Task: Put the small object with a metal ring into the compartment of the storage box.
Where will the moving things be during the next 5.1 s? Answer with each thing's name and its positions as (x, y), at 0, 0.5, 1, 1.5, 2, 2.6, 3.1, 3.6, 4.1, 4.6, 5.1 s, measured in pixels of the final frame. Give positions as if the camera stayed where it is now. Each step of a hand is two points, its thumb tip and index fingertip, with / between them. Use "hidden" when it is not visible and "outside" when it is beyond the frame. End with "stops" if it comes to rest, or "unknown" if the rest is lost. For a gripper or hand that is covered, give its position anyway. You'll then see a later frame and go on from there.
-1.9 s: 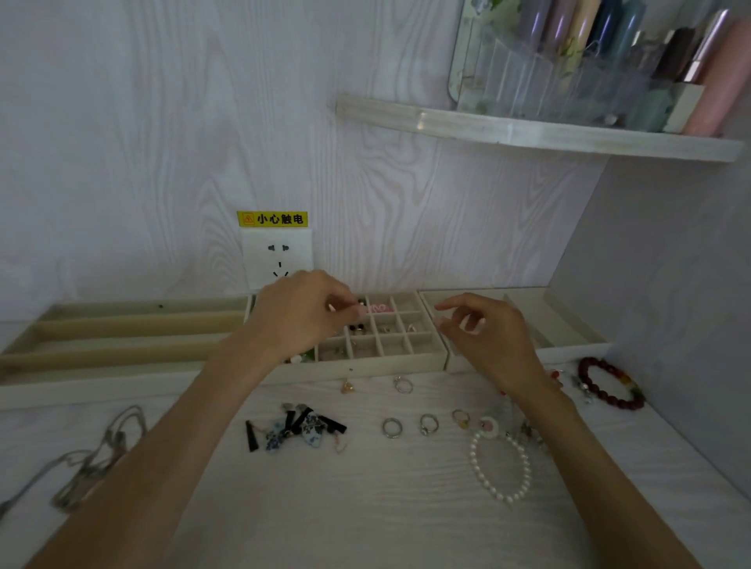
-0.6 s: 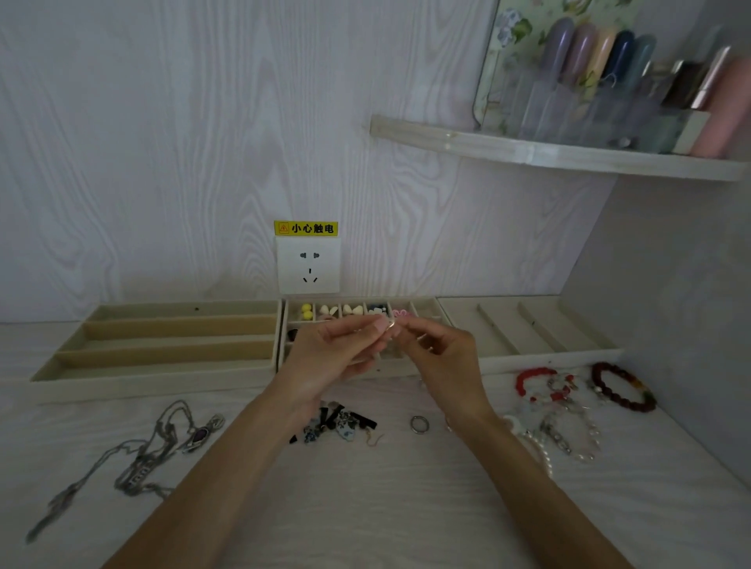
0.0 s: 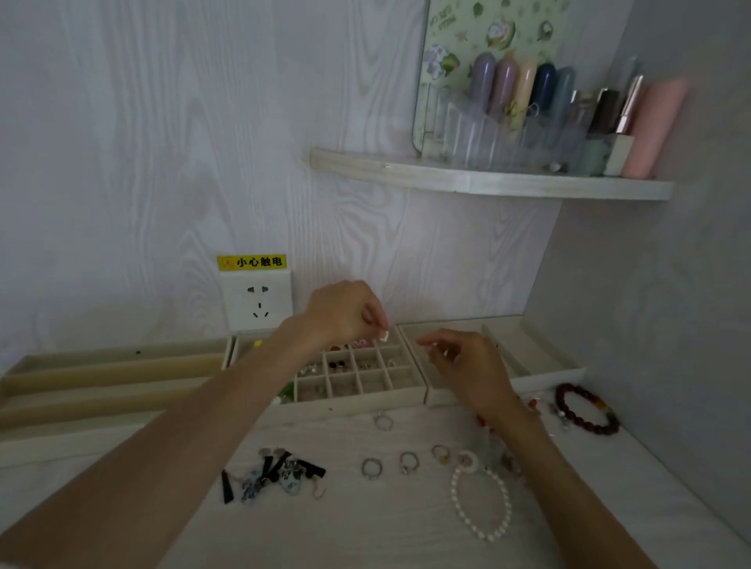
small gold ring with ornament: (384, 336) (389, 350) (393, 362) stops
left hand: (390, 335)/(390, 328) (390, 353)/(399, 356) (393, 333)/(399, 333) (394, 356)/(385, 353) (401, 359)/(387, 350) (388, 352)/(390, 357) (383, 346)/(397, 360) (395, 350)/(396, 360) (398, 349)/(398, 358) (396, 345)/(380, 357) (400, 358)/(388, 359)
right hand: (428, 348)/(414, 344) (439, 348)/(424, 341) (429, 331)/(408, 338) (390, 357)/(399, 346) (400, 336)/(393, 337) (426, 329)/(384, 349) (401, 346)/(385, 359) (402, 346)/(383, 360) (423, 323)/(390, 346) (414, 332)/(388, 347) (409, 336)/(388, 348)

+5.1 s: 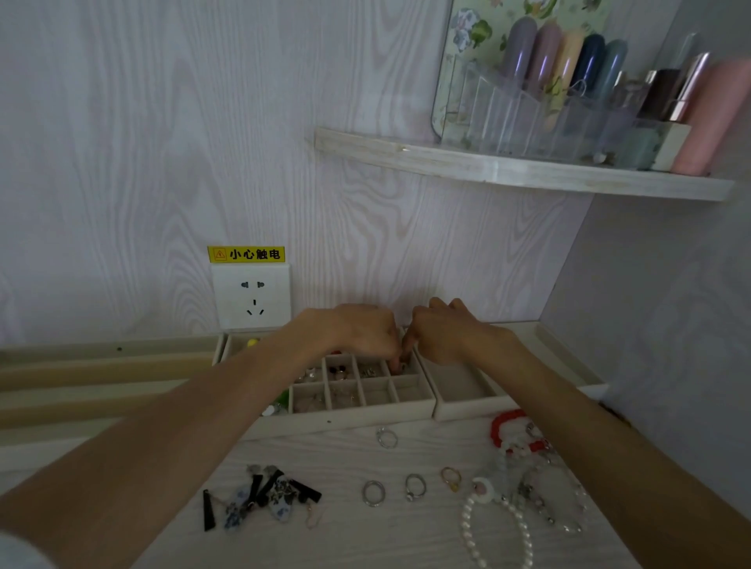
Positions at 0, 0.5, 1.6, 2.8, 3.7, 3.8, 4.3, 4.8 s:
dark silver ring: (373, 493) (373, 493) (378, 483) hidden hidden hidden hidden (404, 353)
silver ring with stone: (415, 487) (415, 487) (415, 485) hidden hidden hidden (407, 389) hidden
left hand: (405, 366)/(393, 366) (402, 363)/(384, 360) (383, 489)/(388, 464) (366, 487)/(367, 472) (356, 494)/(364, 478) (356, 483)/(363, 473) (387, 393)/(382, 380) (404, 324)/(387, 330)
right hand: (416, 342)/(392, 354) (401, 345)/(403, 351) (417, 497)/(404, 467) (420, 389)/(421, 371) (471, 398)/(455, 398) (465, 404)/(452, 404) (421, 349)/(407, 351) (411, 339)/(410, 337)

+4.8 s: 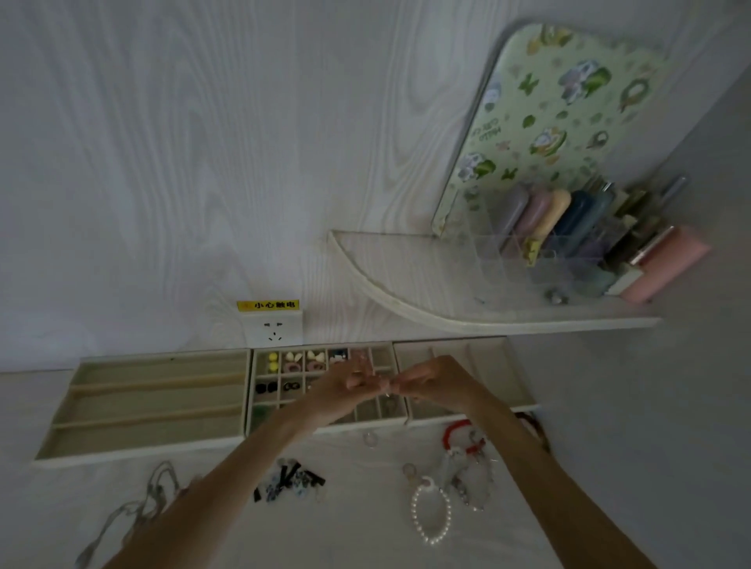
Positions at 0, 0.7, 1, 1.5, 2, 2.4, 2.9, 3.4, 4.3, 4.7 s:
gold ring: (410, 470) (410, 470) (410, 470) (410, 470) (414, 448) (418, 430) (423, 408) hidden hidden hidden
left hand: (389, 384)/(376, 388) (339, 414)/(344, 410) (345, 426)/(354, 418) (372, 433)/(372, 433) (386, 392)/(386, 393) (387, 397)/(388, 403) (379, 391)/(381, 390) (371, 397)/(381, 401) (383, 394)/(389, 394) (382, 395)/(393, 403)
right hand: (393, 391)/(393, 380) (394, 390)/(398, 393) (392, 388)/(395, 392) (410, 398)/(407, 401) (408, 458)/(411, 453) (424, 467)/(424, 461) (432, 394)/(428, 395) (403, 402)/(401, 400) (444, 396)/(420, 398) (422, 398)/(391, 397)

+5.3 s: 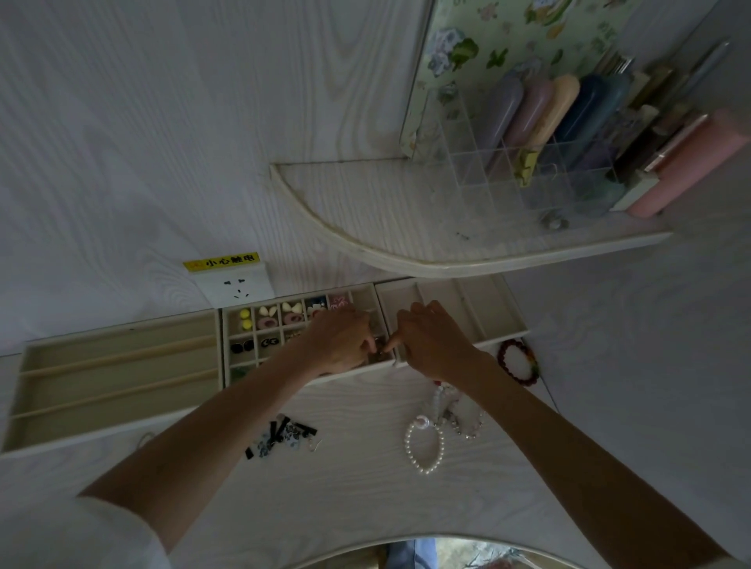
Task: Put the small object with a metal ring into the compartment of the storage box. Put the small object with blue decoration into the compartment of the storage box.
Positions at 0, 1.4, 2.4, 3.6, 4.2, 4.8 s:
blue earring with black tassels: (265, 443) (265, 443) (265, 443) (353, 381) (363, 340) (361, 345)
left hand: (369, 340)/(380, 347) (365, 329)/(363, 339) (243, 456)/(235, 436) (332, 382)/(342, 374) (343, 340)/(345, 333) (342, 359)/(353, 362)
right hand: (404, 337)/(376, 342) (395, 341)/(364, 347) (278, 443)/(283, 425) (354, 377)/(351, 353) (372, 342)/(371, 332) (365, 348)/(370, 339)

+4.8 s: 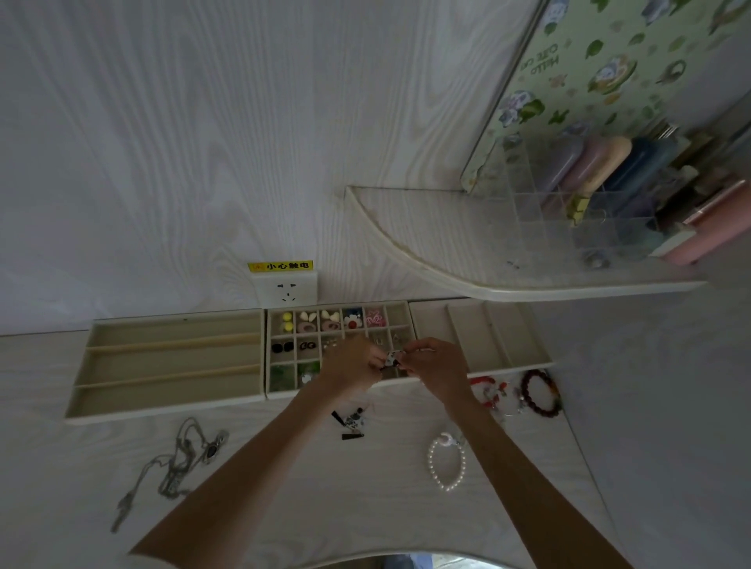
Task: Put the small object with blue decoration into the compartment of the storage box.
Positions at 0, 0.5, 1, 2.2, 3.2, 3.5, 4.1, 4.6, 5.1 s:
blue earring with black tassels: (393, 358) (381, 368) (379, 365) hidden hidden hidden hidden hidden hidden
blue earring with black tassels: (353, 422) (353, 422) (353, 422) (404, 356) (383, 365) stops
left hand: (373, 369)/(384, 374) (345, 365)/(356, 348) (320, 384)/(327, 380) (387, 364)/(387, 356) (351, 355)/(372, 348) (362, 356)/(383, 344) (362, 385)/(371, 372) (377, 369)/(389, 362) (371, 366)/(378, 361)
right hand: (397, 361)/(403, 353) (376, 362)/(377, 355) (379, 369)/(379, 367) (407, 356)/(404, 356) (386, 359)/(386, 361) (387, 358)/(384, 358) (413, 402)/(394, 381) (415, 397)/(385, 374) (417, 388)/(390, 366)

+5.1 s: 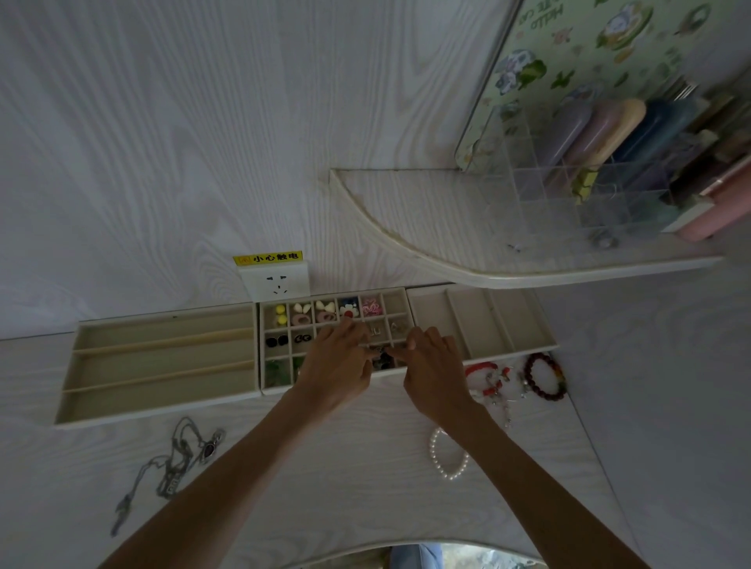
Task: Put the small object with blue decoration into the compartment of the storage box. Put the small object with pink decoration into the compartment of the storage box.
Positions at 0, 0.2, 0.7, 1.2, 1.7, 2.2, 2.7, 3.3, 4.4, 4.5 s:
small pink stud earring: (311, 409) (311, 409) (311, 409) (318, 414) (397, 376) (410, 303) (400, 299) hidden hidden hidden
small pink stud earring: hidden hidden (298, 413) (298, 419) (325, 401) (359, 331) (353, 325) (344, 326) (402, 337) (406, 333)
left hand: (369, 357)/(376, 351) (361, 349)/(371, 352) (272, 388)/(282, 385) (305, 425)/(304, 409) (331, 400)/(330, 395) (360, 331)/(364, 332) (355, 324)/(354, 330) (343, 329)/(340, 323) (386, 313)/(407, 329) (383, 309)/(409, 325)
right hand: (417, 377)/(389, 356) (418, 365)/(393, 339) (329, 411)/(318, 397) (321, 411)/(322, 414) (405, 379)/(399, 369) (405, 307)/(409, 299) (394, 300)/(400, 297) (402, 284)/(404, 302) (405, 332)/(408, 325) (409, 327)/(410, 322)

